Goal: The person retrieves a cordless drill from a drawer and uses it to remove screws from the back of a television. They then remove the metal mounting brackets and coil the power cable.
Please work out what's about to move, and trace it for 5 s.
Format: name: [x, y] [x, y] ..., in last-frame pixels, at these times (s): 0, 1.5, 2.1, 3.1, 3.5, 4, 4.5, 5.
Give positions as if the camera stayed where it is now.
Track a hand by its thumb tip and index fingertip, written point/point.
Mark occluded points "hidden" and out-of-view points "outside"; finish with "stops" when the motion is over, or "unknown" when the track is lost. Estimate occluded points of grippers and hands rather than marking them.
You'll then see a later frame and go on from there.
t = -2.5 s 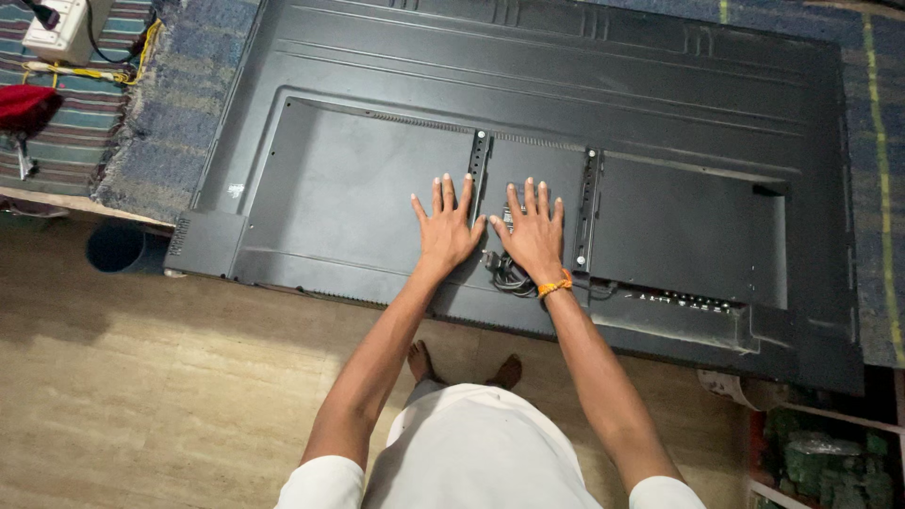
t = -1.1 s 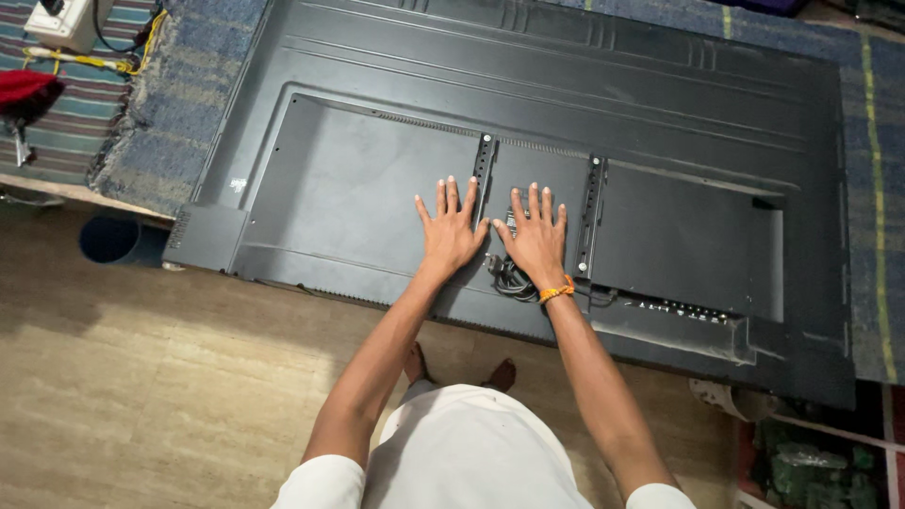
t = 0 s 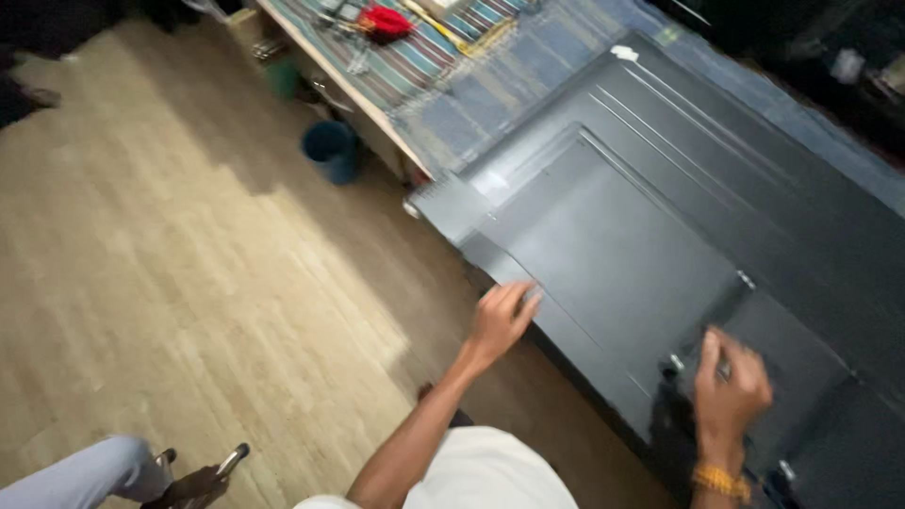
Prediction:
blue and black cordless drill: hidden hidden [318, 17] outside outside [205, 91] [404, 236] [551, 263]
wooden drawer with grey front: [257, 37] outside outside outside outside outside hidden hidden
left hand: [537, 299]/[532, 285] [269, 80]/[266, 81] [228, 36]/[238, 15] [207, 4]/outside outside [281, 30]/[283, 53] [487, 154]/[484, 173] [547, 193]/[546, 222]
right hand: [714, 343]/[710, 339] [329, 60]/[347, 58] [285, 11]/[315, 35] outside outside [202, 84]/[225, 92] [392, 228]/[440, 253] [521, 256]/[570, 238]

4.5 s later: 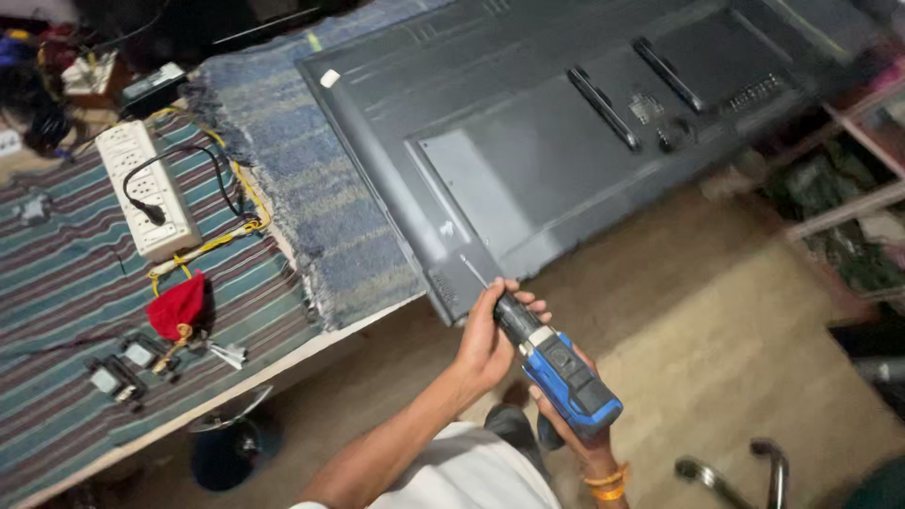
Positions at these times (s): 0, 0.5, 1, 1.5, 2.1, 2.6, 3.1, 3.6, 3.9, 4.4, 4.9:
blue and black cordless drill: [563, 376] [568, 255] [563, 207] [562, 211] [513, 176] [514, 166] [532, 141] [478, 113] [474, 107] [461, 99] [467, 95]
left hand: [496, 287]/[511, 293] [491, 248]/[514, 254] [467, 252]/[478, 253] [486, 239]/[495, 238] [486, 246]/[496, 244] [473, 241]/[483, 241] [460, 219]/[467, 212] [460, 223]/[471, 219] [457, 230]/[468, 226] [447, 215]/[459, 211] [438, 200]/[448, 196]
right hand: [536, 392]/[566, 345] [567, 277]/[554, 235] [566, 231]/[556, 190] [561, 234]/[565, 217] [530, 188]/[498, 170] [535, 184]/[525, 165] [543, 166]/[527, 135] [496, 134]/[497, 122] [490, 130]/[492, 121] [480, 120]/[475, 115] [492, 113]/[486, 102]

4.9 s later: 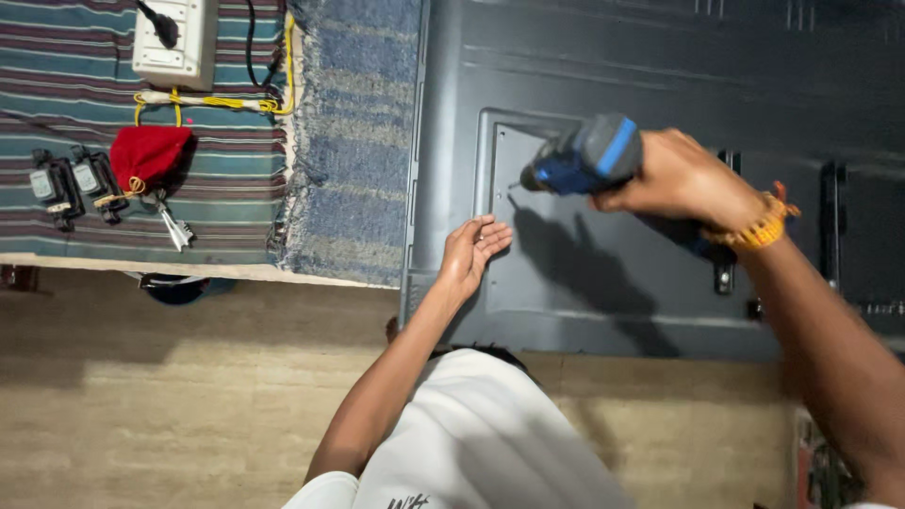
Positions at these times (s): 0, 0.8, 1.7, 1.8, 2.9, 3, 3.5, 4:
blue and black cordless drill: [588, 158] [587, 170] [567, 150] [590, 159] [545, 67] [544, 70] [586, 88] [608, 105]
handful of small screws: hidden hidden [490, 229] [488, 222] [483, 207] [479, 207] [492, 194] [509, 167]
left hand: [478, 219]/[492, 219] [498, 208]/[505, 199] [487, 215]/[503, 209] [482, 200]/[502, 204] [489, 192]/[500, 188] [483, 192]/[495, 188] [489, 175]/[503, 176] [511, 152]/[524, 150]
right hand: [600, 208]/[605, 182] [594, 214]/[598, 196] [579, 190]/[586, 170] [594, 204]/[601, 179] [557, 106]/[564, 94] [557, 109]/[565, 97] [590, 133]/[594, 110] [599, 147]/[618, 119]

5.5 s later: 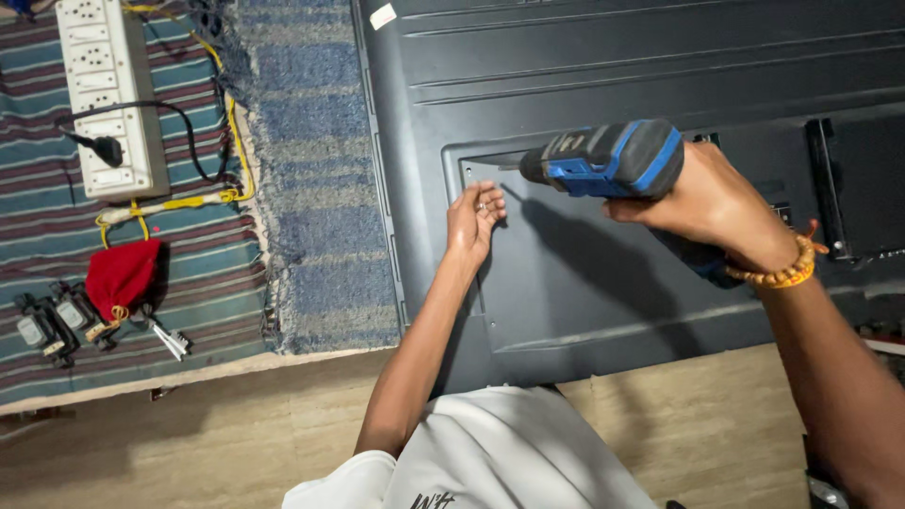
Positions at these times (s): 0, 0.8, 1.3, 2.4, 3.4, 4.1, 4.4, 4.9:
blue and black cordless drill: [614, 161] [565, 152] [655, 176] [644, 117] [634, 358] [581, 424] [558, 415] [529, 394]
handful of small screws: [482, 206] [477, 238] hidden hidden [457, 241] [453, 283] [436, 356] [475, 393]
left hand: [473, 185]/[491, 186] [477, 225]/[489, 217] [493, 231]/[504, 225] [520, 235]/[535, 234] [446, 222]/[466, 230] [442, 261]/[462, 270] [422, 338]/[442, 343] [469, 381]/[484, 376]
right hand: [612, 216]/[622, 170] [568, 206]/[577, 169] [642, 218]/[661, 189] [643, 164]/[650, 151] [622, 402]/[622, 329] [600, 468]/[590, 414] [575, 456]/[580, 418] [559, 439]/[566, 404]

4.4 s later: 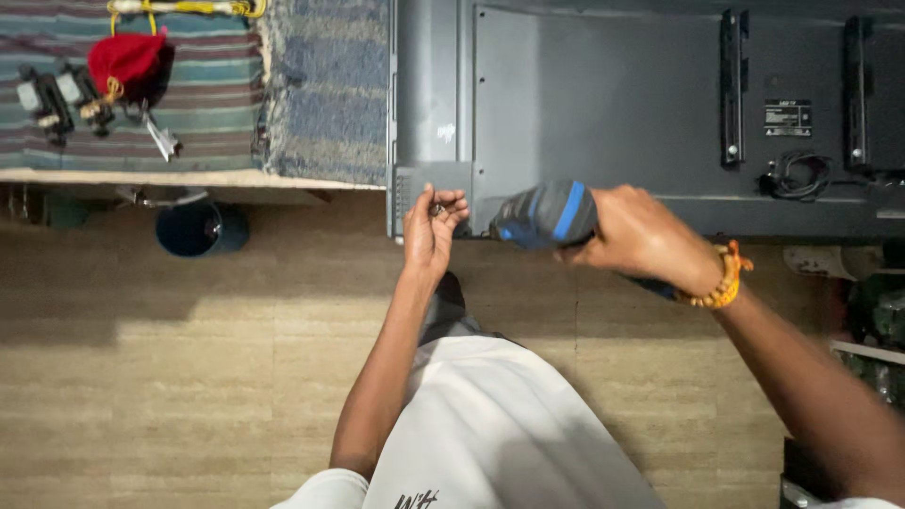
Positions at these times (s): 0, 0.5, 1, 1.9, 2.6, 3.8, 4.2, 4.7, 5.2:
blue and black cordless drill: [552, 216] [526, 204] [531, 217] [664, 234] [628, 216] [812, 224] [785, 170] [742, 181] [755, 186]
handful of small screws: [438, 209] [473, 274] [477, 253] [521, 263] [526, 247] [603, 242] [615, 237] [605, 232] [608, 229]
left hand: [427, 188]/[446, 197] [468, 261]/[483, 259] [475, 238]/[486, 236] [527, 247]/[536, 242] [533, 238]/[543, 234] [600, 222]/[615, 231] [615, 224]/[626, 226] [607, 220]/[616, 215] [608, 215]/[620, 213]
right hand: [563, 255]/[573, 222] [549, 250]/[561, 222] [551, 264]/[567, 245] [658, 288]/[667, 241] [632, 265]/[640, 220] [817, 272]/[815, 235] [791, 217]/[790, 183] [755, 222]/[751, 185] [760, 231]/[767, 197]

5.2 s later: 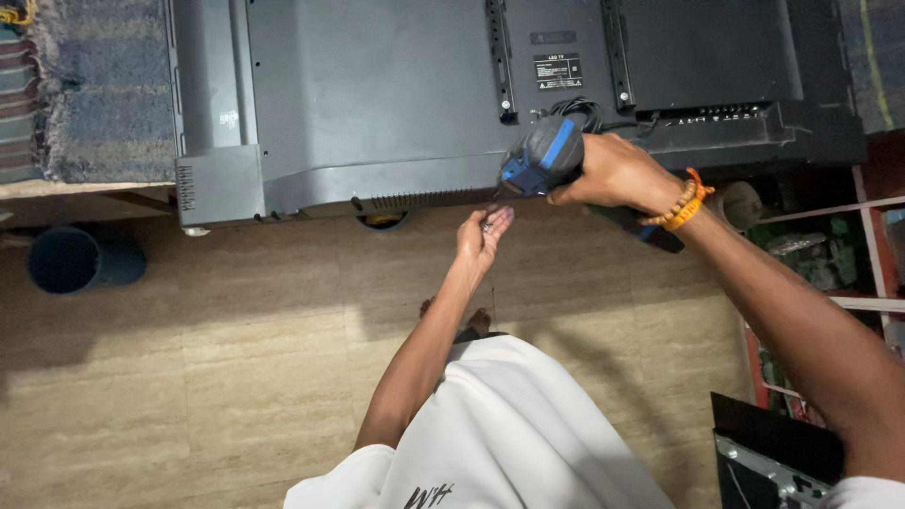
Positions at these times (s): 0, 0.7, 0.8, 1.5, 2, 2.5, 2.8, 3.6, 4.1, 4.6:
blue and black cordless drill: [544, 158] [692, 182] [708, 168] [688, 140] [683, 149] [765, 178] [821, 160] [810, 150] [823, 142] outside
handful of small screws: [486, 225] [537, 228] [547, 220] [576, 219] [573, 214] [595, 222] [633, 218] [657, 221] [659, 210] [690, 209]
left hand: [483, 211]/[496, 207] [537, 210]/[547, 209] [552, 208]/[562, 208] [575, 207]/[583, 202] [573, 204]/[581, 197] [598, 205]/[604, 200] [639, 202]/[647, 201] [660, 203]/[666, 195] [660, 197]/[668, 192] [693, 186]/[703, 189]
right hand: [555, 203]/[563, 169] [693, 233]/[699, 196] [709, 223]/[713, 184] [697, 184]/[693, 158] [691, 194]/[697, 165] [768, 228]/[770, 190] [824, 207]/[822, 161] [826, 181]/[828, 150] [830, 185]/[834, 156] outside

